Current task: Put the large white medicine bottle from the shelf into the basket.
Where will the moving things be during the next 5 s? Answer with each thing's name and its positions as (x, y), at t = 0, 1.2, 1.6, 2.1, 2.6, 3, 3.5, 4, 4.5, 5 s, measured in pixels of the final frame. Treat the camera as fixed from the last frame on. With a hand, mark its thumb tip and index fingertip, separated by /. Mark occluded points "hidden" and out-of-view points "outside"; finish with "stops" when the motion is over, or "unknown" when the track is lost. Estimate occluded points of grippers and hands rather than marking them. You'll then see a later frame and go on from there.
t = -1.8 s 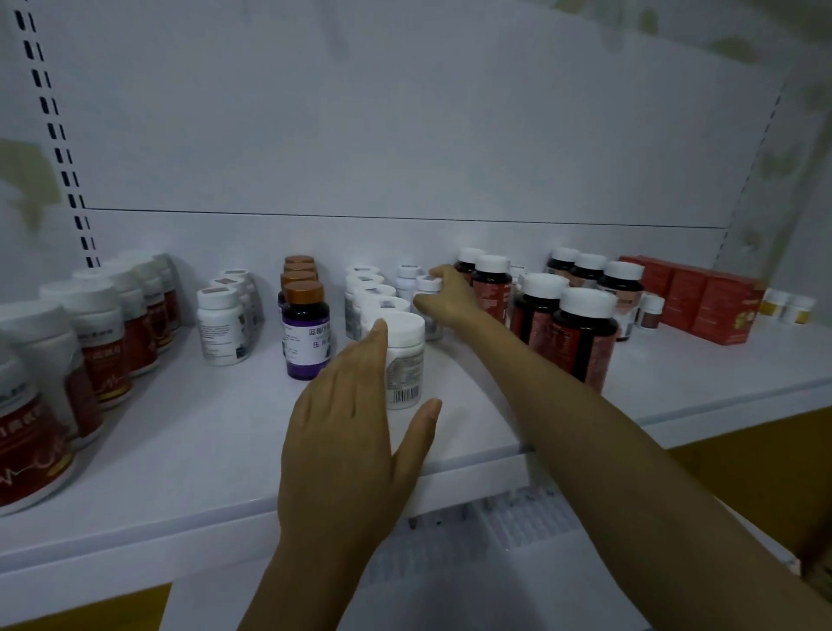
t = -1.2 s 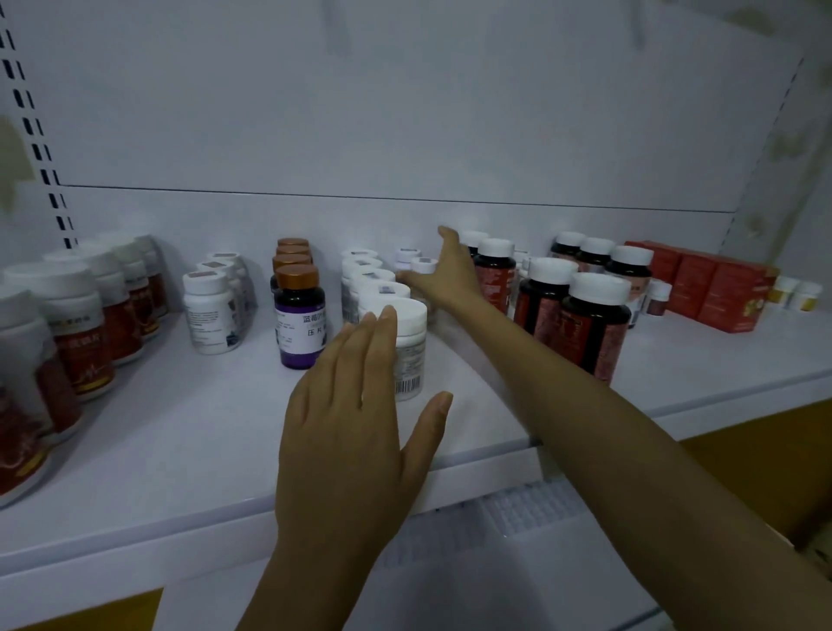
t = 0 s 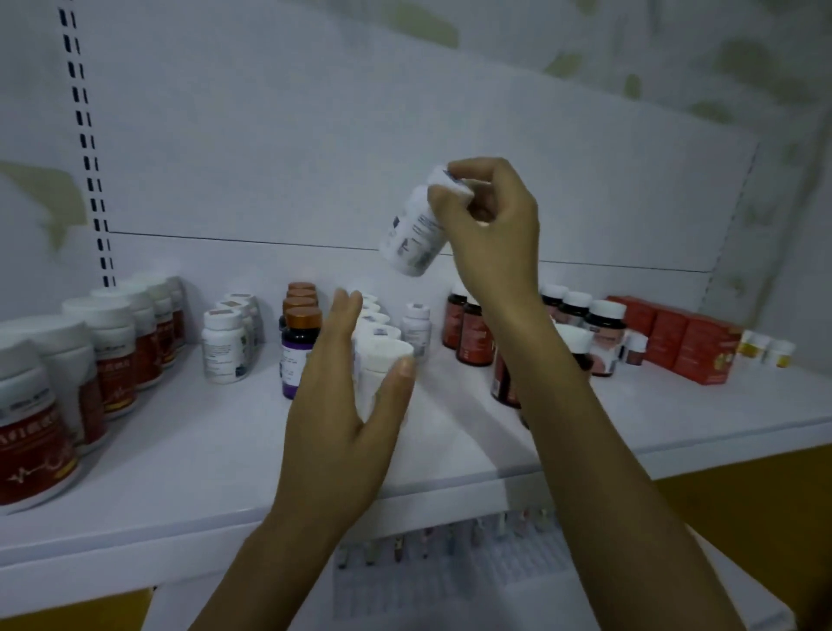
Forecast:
small white bottle with blue label: (422, 224) (407, 378) (423, 387) (394, 231) (394, 289) (398, 295) (402, 303) (407, 311) stops
large white medicine bottle: (383, 373) (383, 373) (383, 373) (383, 373) (383, 373) (383, 373) (383, 373) (383, 373) (383, 373) (403, 379)
left hand: (416, 351)/(362, 277) (441, 454)/(387, 377) (444, 440)/(374, 360) (392, 409)/(320, 322) (406, 428)/(355, 356) (406, 430)/(356, 362) (404, 434)/(357, 367) (402, 434)/(353, 371) (398, 436)/(343, 369) (390, 421)/(339, 355)
right hand: (440, 185)/(445, 173) (457, 386)/(445, 340) (447, 415)/(433, 356) (399, 208)/(412, 184) (388, 285)/(398, 266) (397, 306)/(408, 292) (387, 302)/(414, 279) (390, 332)/(418, 322) (435, 314)/(455, 300) (396, 378)/(392, 370)

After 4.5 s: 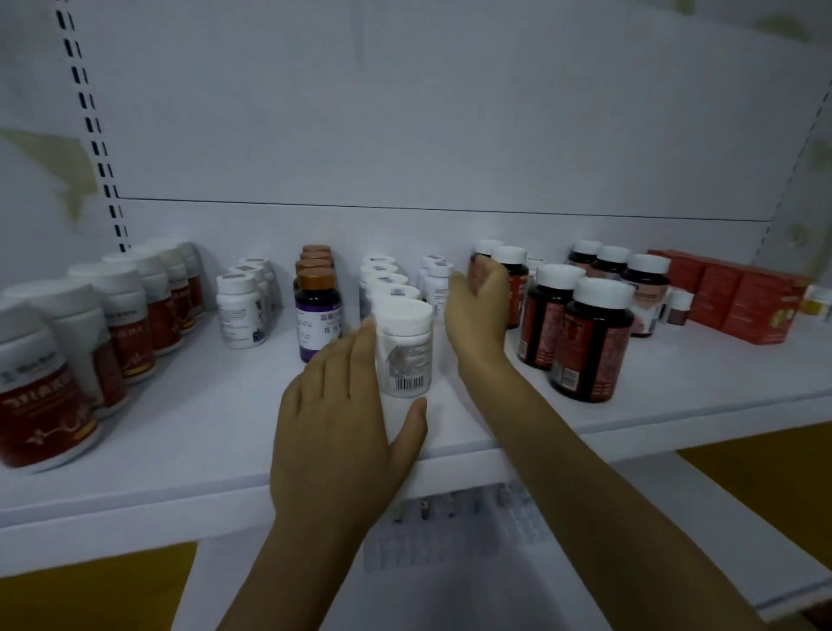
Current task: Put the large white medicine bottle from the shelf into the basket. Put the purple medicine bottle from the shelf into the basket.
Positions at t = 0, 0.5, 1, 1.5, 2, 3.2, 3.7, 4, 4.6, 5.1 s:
large white medicine bottle: (404, 347) (422, 332) (460, 464) (523, 538) hidden hidden outside outside outside outside
left hand: (418, 398)/(358, 329) (407, 381)/(352, 312) (431, 495)/(447, 433) (501, 572)/(501, 506) unknown
right hand: (457, 271)/(478, 255) (414, 337)/(410, 329) (521, 454)/(446, 432) (538, 546)/(512, 527) unknown

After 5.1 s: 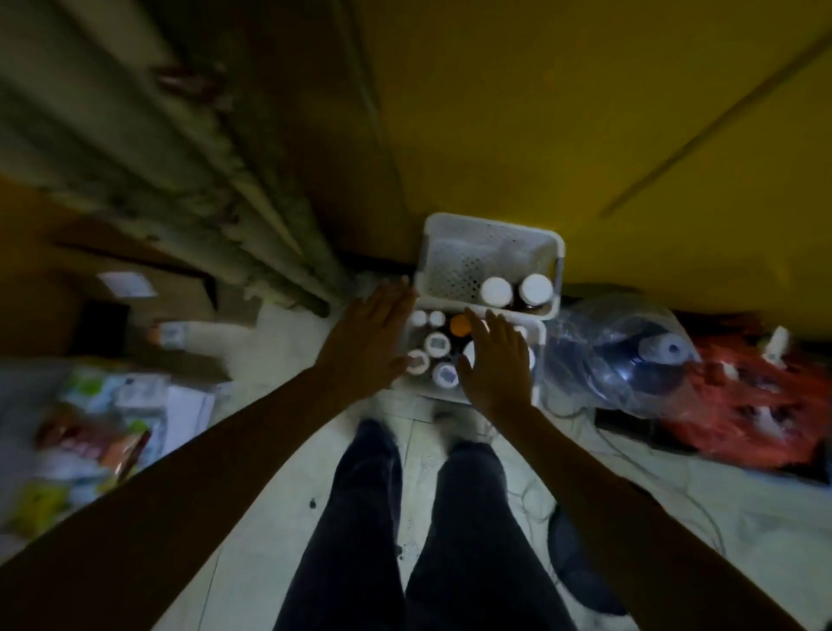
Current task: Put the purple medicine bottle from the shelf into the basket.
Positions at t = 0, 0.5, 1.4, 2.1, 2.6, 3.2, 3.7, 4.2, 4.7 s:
left hand: (419, 349)/(411, 282) outside unknown
right hand: (461, 357)/(471, 315) outside unknown

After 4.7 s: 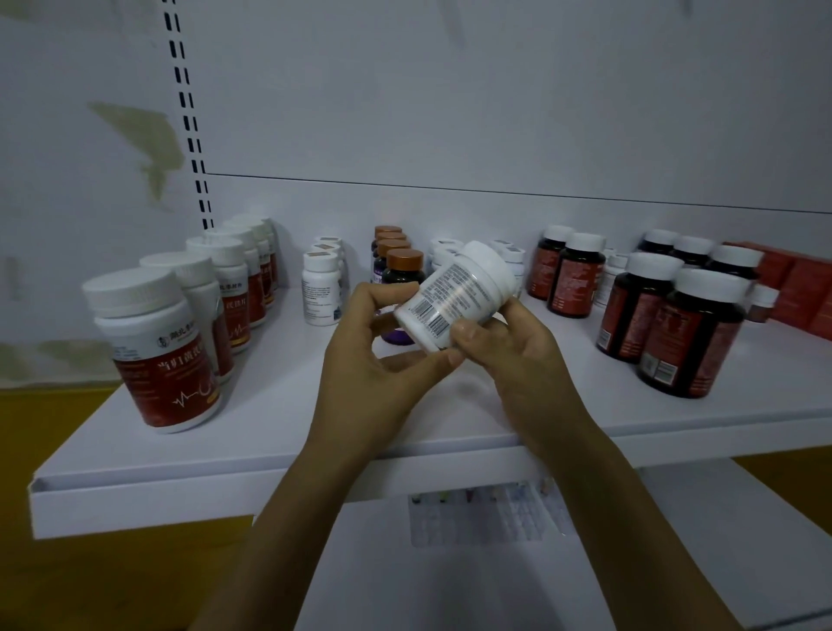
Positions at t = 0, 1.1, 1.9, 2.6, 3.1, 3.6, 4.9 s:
large white medicine bottle: (455, 298) (461, 284) (441, 290) (443, 302) (457, 323) (480, 319) (479, 294)
large white medicine bottle: (460, 273) (460, 273) (460, 273) (460, 273) (460, 273) (460, 273) (450, 289)
left hand: (465, 351)/(425, 290) (451, 329)/(428, 305) (422, 322)/(421, 310) (461, 346)/(422, 287) (480, 378)/(445, 318) (491, 403)/(450, 299) (462, 364)/(421, 305)
right hand: (464, 334)/(459, 292) (481, 314)/(478, 273) (477, 323)/(479, 265) (462, 328)/(455, 287) (472, 314)/(476, 282) (469, 320)/(493, 278) (436, 261)/(469, 243)

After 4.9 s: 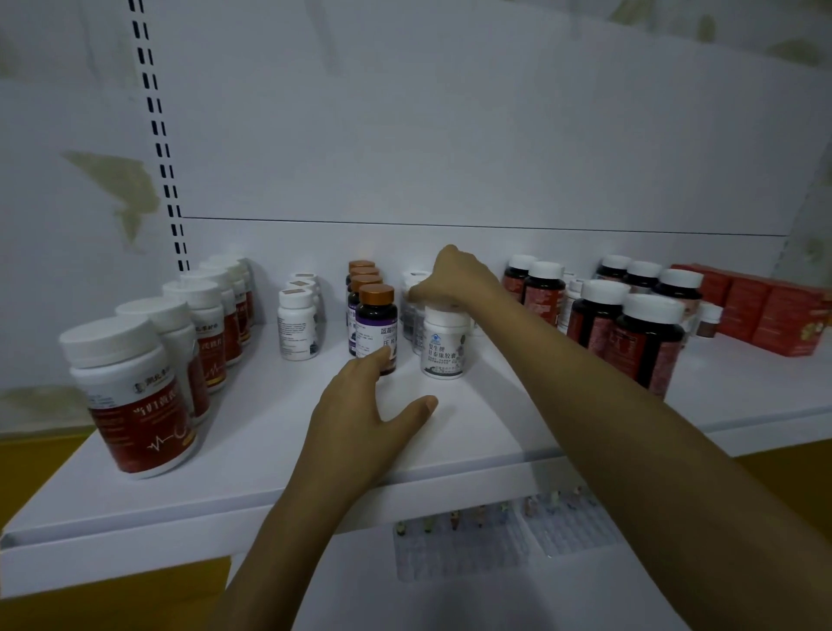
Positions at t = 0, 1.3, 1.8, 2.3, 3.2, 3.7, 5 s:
large white medicine bottle: (422, 319) (425, 346) (417, 360) (407, 362) (410, 372) (435, 259) (404, 318)
left hand: (432, 393)/(392, 338) (420, 391)/(398, 351) (432, 414)/(403, 345) (423, 404)/(391, 341) (416, 402)/(377, 312) (428, 393)/(397, 331) (426, 390)/(393, 329)
right hand: (407, 294)/(438, 276) (439, 349)/(433, 333) (421, 372)/(417, 343) (421, 367)/(428, 330) (436, 358)/(445, 313) (427, 241)/(466, 222) (407, 280)/(430, 270)

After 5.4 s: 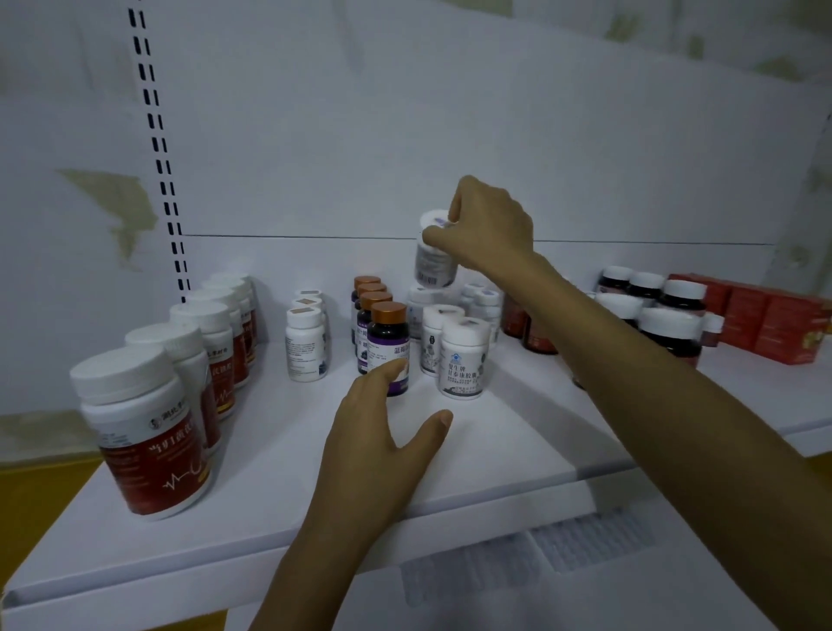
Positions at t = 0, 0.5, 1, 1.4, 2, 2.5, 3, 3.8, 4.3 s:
large white medicine bottle: (437, 250) (414, 384) (463, 417) (466, 423) (451, 285) (431, 272) (425, 320) (436, 307) (436, 307)
large white medicine bottle: (421, 307) (421, 307) (421, 307) (421, 307) (421, 307) (421, 307) (421, 307) (432, 247) (464, 415)
left hand: (447, 410)/(406, 347) (394, 364)/(404, 345) (450, 400)/(434, 357) (446, 395)/(425, 345) (453, 416)/(395, 327) (469, 419)/(405, 334) (469, 433)/(410, 369) (472, 422)/(413, 339) (394, 357)/(416, 347)
right hand: (432, 230)/(457, 217) (472, 354)/(470, 328) (462, 393)/(471, 338) (468, 395)/(479, 332) (467, 256)/(482, 225) (415, 252)/(439, 231) (415, 306)/(434, 292) (415, 232)/(435, 213) (481, 378)/(480, 348)

